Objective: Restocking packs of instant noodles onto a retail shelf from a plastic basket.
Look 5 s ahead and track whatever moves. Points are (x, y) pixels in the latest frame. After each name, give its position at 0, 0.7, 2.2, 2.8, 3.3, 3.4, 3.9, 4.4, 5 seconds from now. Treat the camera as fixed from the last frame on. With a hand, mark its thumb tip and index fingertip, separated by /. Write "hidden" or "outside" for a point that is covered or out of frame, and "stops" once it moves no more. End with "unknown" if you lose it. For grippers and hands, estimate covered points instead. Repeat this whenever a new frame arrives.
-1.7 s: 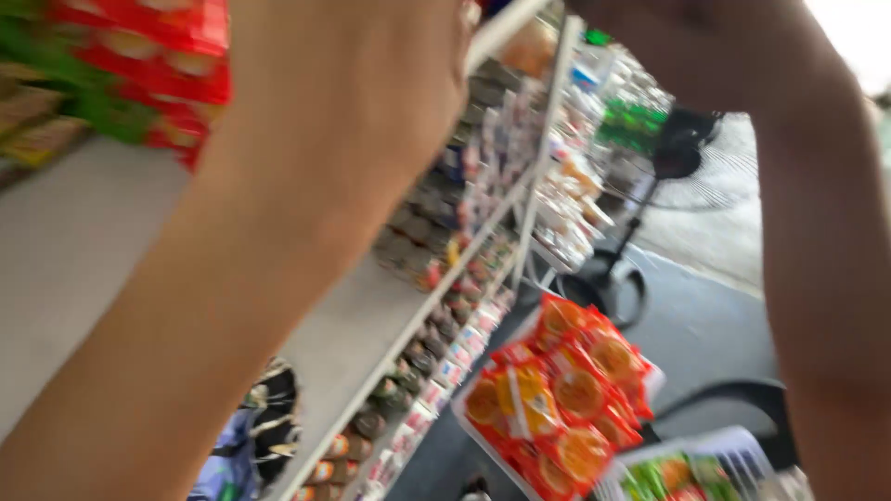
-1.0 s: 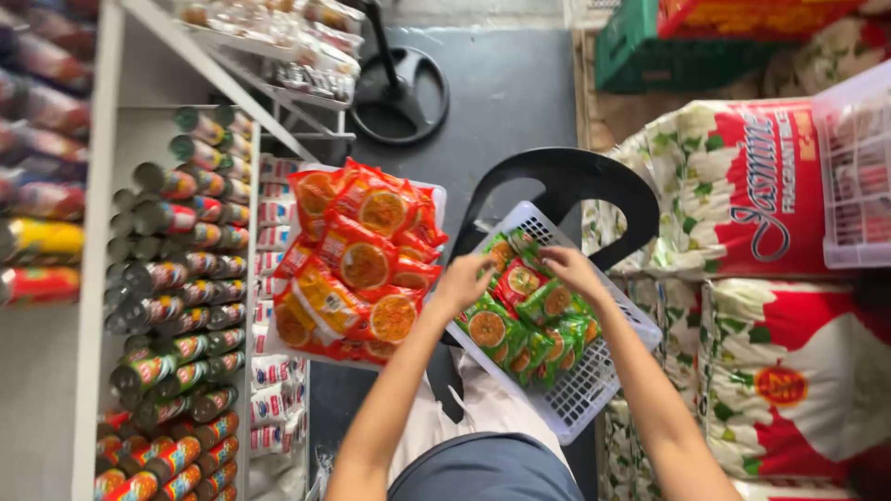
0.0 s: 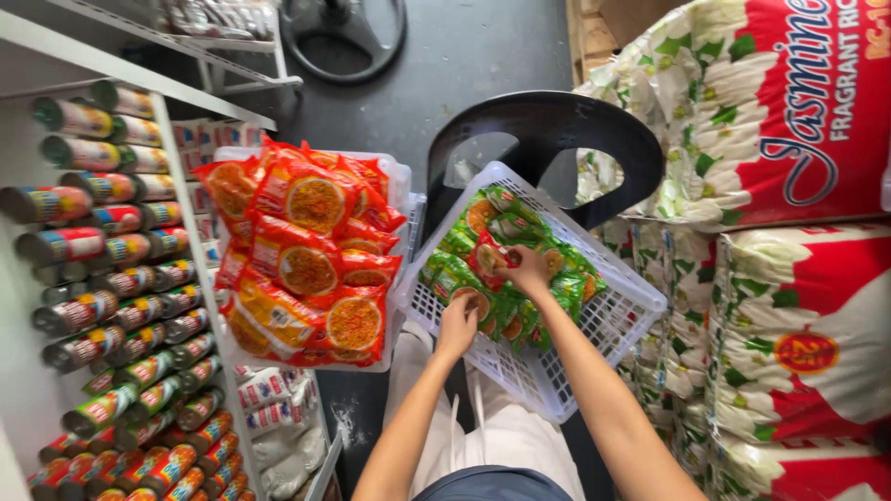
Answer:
red instant noodle pack: (490, 260) (431, 456) outside outside outside outside hidden hidden hidden
left hand: (476, 307)/(477, 294) (375, 389)/(403, 377) outside outside outside outside unknown
right hand: (494, 271)/(508, 256) (508, 352)/(494, 349) outside outside outside outside unknown

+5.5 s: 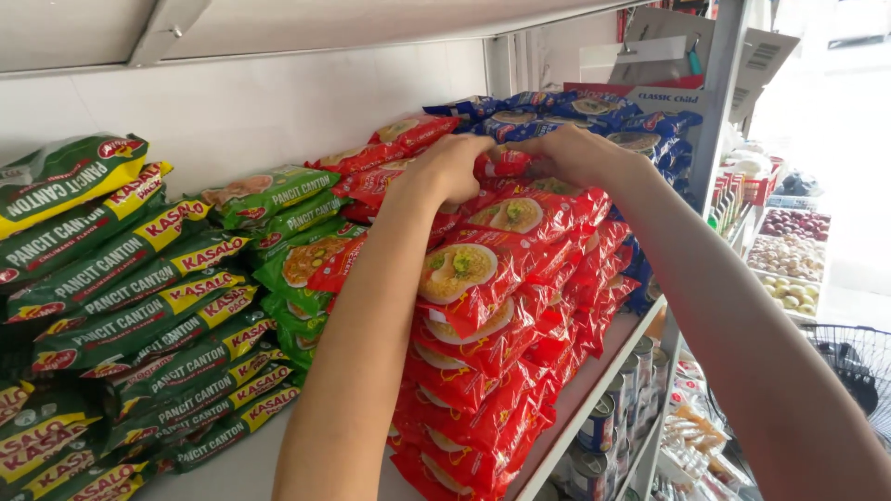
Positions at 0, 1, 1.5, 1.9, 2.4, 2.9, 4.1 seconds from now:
left hand: (469, 188)/(496, 153) (652, 277)/(647, 264) outside outside outside outside outside
right hand: (546, 168)/(505, 145) (711, 343)/(670, 297) outside outside outside outside outside

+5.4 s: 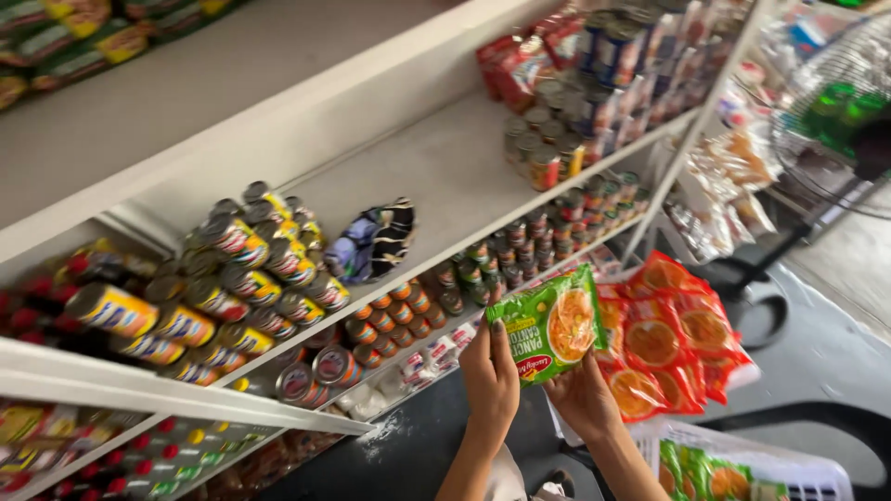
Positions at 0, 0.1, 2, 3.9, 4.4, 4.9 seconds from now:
green pancit canton noodle pack: (550, 327) (515, 296) outside outside hidden hidden
left hand: (496, 323)/(497, 290) (454, 296)/(451, 257) outside outside unknown
right hand: (597, 348)/(568, 332) (573, 318)/(554, 313) unknown

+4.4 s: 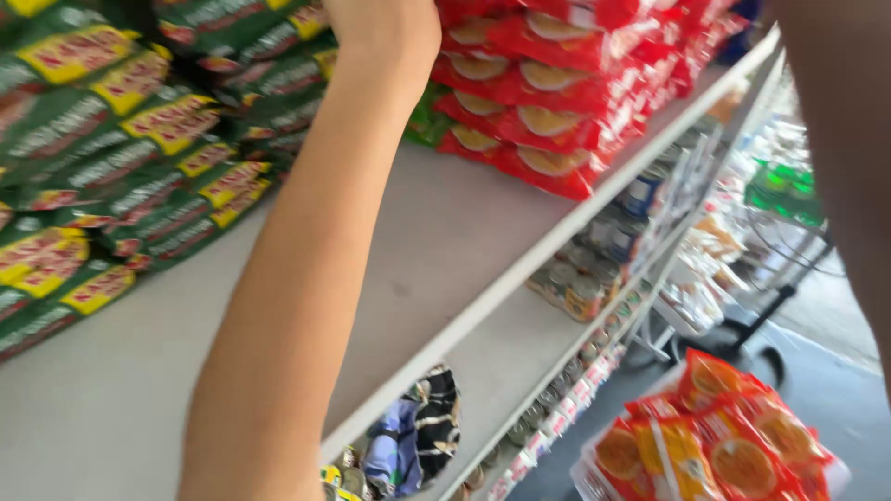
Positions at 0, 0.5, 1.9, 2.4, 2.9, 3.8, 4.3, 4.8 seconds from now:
green pancit canton noodle pack: hidden hidden outside outside outside outside (696, 466) (339, 97)

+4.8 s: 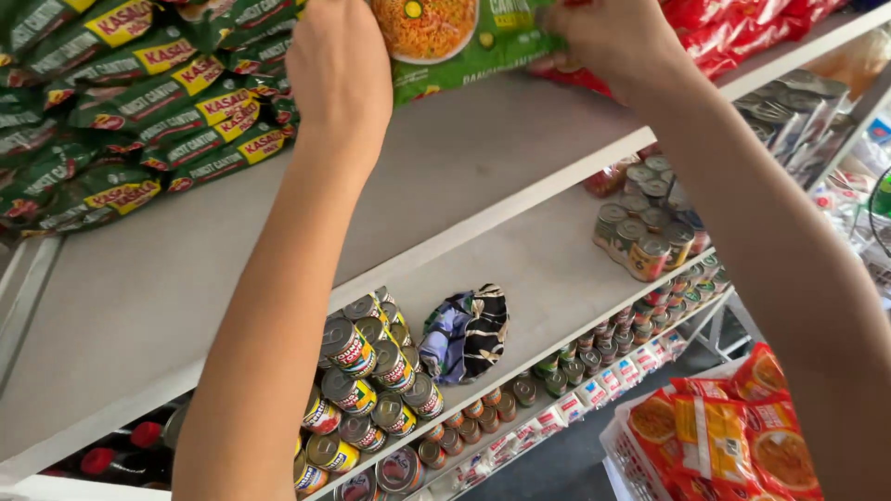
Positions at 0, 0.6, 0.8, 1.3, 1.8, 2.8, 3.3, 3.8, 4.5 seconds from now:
green pancit canton noodle pack: (459, 35) (441, 91) (436, 83) (419, 73) (417, 74) (389, 61) stops
left hand: (352, 6)/(354, 20) (382, 88)/(378, 89) (396, 79)/(375, 81) (391, 86)/(383, 69) (392, 104)/(391, 84) (736, 204)/(749, 148) outside outside outside
right hand: (537, 21)/(537, 16) (498, 57)/(483, 51) (476, 56)/(470, 48) (447, 98)/(414, 63) (455, 94)/(420, 61) (758, 284)/(734, 239) outside outside outside

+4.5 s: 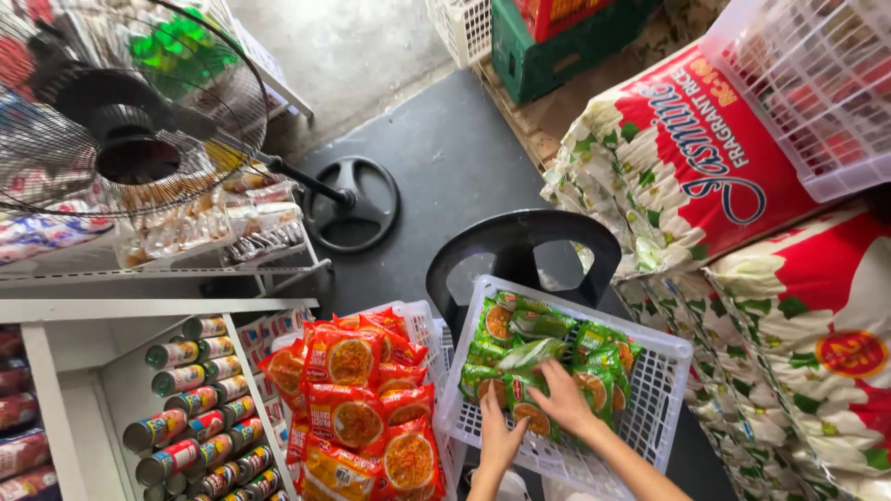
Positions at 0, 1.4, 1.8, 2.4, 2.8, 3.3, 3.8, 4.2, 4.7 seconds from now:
green pancit canton noodle pack: (532, 404) outside outside outside hidden hidden hidden hidden hidden
left hand: (526, 414)/(492, 379) outside outside outside unknown
right hand: (528, 386)/(534, 366) outside outside outside outside unknown

